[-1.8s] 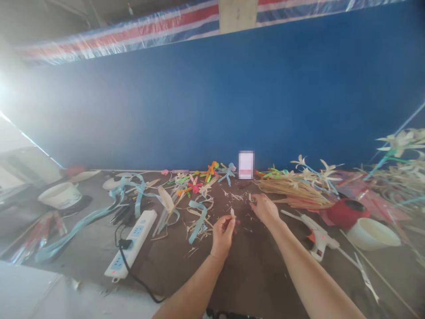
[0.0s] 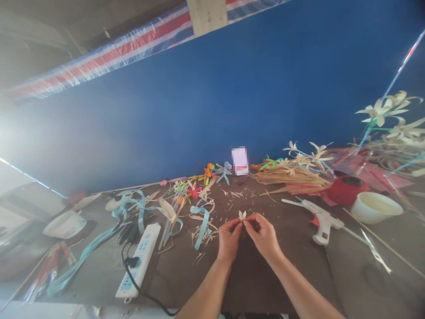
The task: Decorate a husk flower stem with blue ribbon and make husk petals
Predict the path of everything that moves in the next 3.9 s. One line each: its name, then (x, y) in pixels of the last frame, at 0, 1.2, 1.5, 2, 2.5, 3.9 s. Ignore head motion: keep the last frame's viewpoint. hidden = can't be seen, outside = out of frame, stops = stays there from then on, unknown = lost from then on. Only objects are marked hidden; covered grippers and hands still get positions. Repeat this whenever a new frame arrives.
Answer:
small pale husk petal: (244, 215) (237, 214) (240, 214) (239, 213) (237, 214) (235, 213)

